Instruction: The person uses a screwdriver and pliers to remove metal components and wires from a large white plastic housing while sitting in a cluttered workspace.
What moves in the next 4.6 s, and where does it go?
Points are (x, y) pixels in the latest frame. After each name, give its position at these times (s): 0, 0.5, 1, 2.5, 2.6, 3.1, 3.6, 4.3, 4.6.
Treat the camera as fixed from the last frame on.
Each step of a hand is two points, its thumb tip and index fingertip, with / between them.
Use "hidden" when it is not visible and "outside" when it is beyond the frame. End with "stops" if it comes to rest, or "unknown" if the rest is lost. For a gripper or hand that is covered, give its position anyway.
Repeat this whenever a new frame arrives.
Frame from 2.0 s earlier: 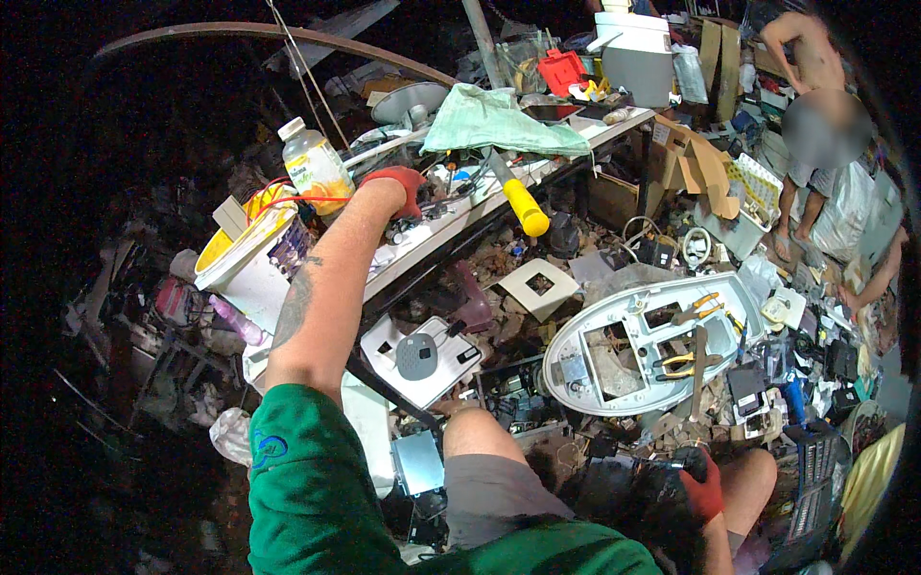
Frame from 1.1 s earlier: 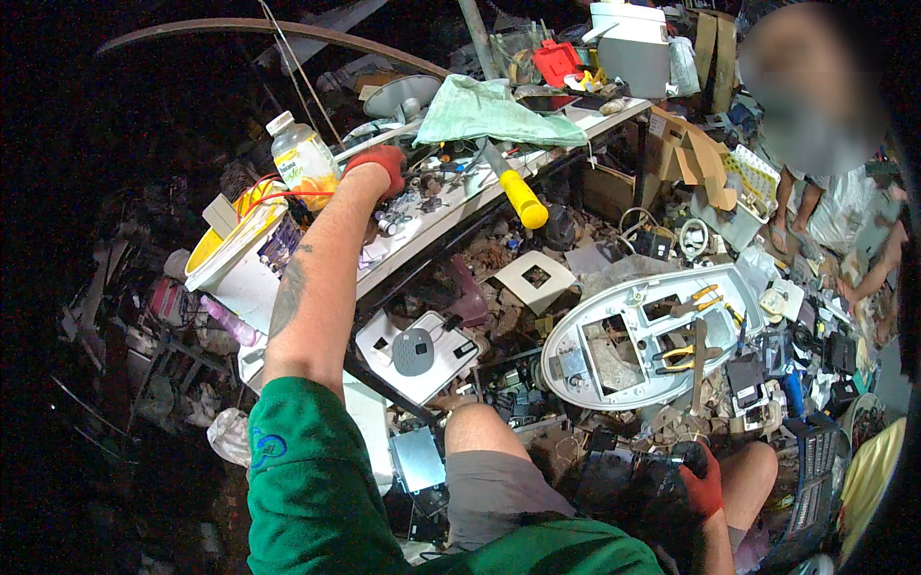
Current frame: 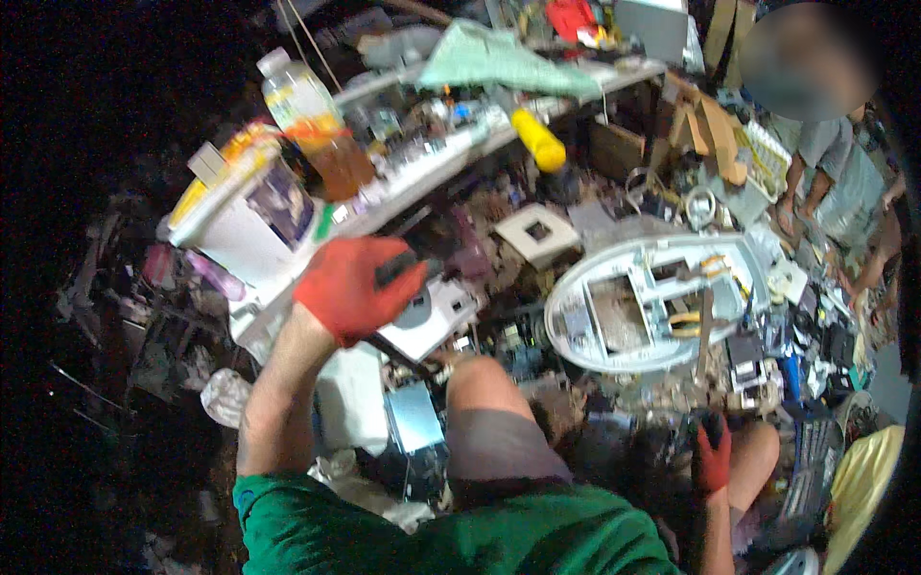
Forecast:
short black cable with metal connector: hidden hidden hidden hidden hidden (616, 419) (602, 426) (619, 443) (621, 448)
left hand: (411, 279)/(398, 275) (468, 439)/(471, 426) (537, 446)/(537, 435) (478, 393)/(477, 381) (478, 394)/(476, 383) (446, 390)/(447, 383) (476, 401)/(500, 392) (605, 470)/(615, 447) (613, 456)/(620, 427)
right hand: (695, 431)/(709, 409) (688, 451)/(693, 425) (653, 474)/(651, 459) (633, 475)/(635, 463) (634, 473)/(635, 462) (642, 451)/(645, 430) (614, 475)/(625, 440) (630, 493)/(656, 453) (638, 492)/(656, 457)

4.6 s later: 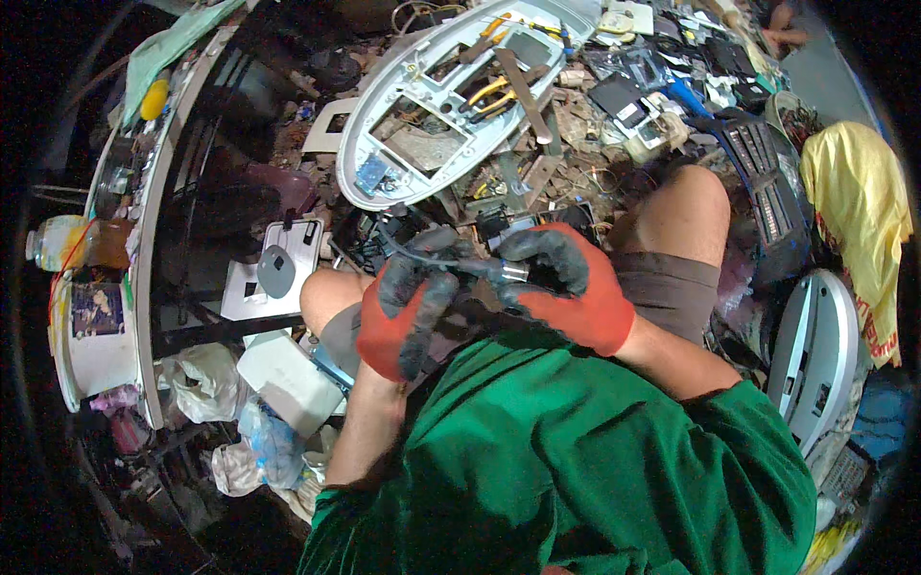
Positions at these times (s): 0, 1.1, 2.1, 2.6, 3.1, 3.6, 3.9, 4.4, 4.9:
short black cable with metal connector: (455, 264) (481, 285) (494, 244) (486, 245) (475, 259) (461, 245) (459, 258) (450, 263) (450, 264)
left hand: (447, 280)/(442, 241) (385, 254)/(393, 212) (377, 242)/(383, 222) (395, 246)/(416, 219) (414, 249)/(425, 220) (464, 265)/(465, 231) (470, 275)/(473, 242) (468, 277)/(458, 243) (466, 282)/(460, 253)
right hand: (519, 304)/(515, 248) (558, 322)/(514, 305) (556, 297)/(518, 289) (543, 287)/(514, 269) (535, 292)/(517, 252) (511, 283)/(508, 232) (508, 287)/(508, 234) stops

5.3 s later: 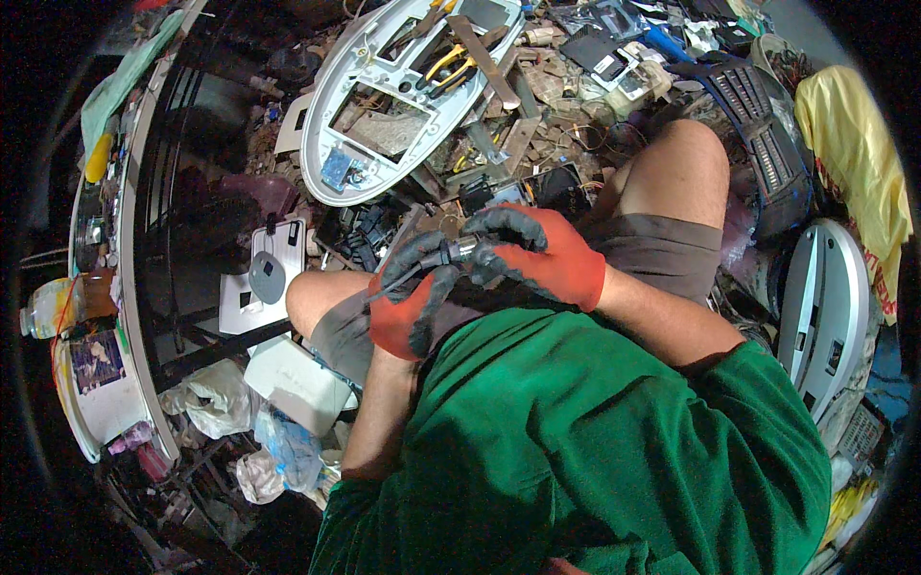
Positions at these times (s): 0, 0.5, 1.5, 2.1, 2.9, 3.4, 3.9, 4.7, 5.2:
short black cable with metal connector: (426, 260) (431, 271) (433, 249) (255, 283) (251, 289) (247, 297) (325, 238) (573, 118) (595, 123)
left hand: (448, 273)/(435, 238) (451, 279)/(441, 248) (388, 260)/(397, 227) (233, 298)/(240, 280) (228, 290)/(231, 276) (227, 294)/(229, 281) (437, 280)/(410, 224) (408, 254)/(408, 241) (414, 217)/(416, 202)
right hand: (493, 258)/(478, 227) (496, 273)/(485, 223) (503, 265)/(485, 230) (529, 258)/(523, 236) (522, 250)/(515, 243) (526, 247)/(519, 234) (477, 259)/(464, 239) (591, 101)/(576, 94) (616, 104)/(618, 88)

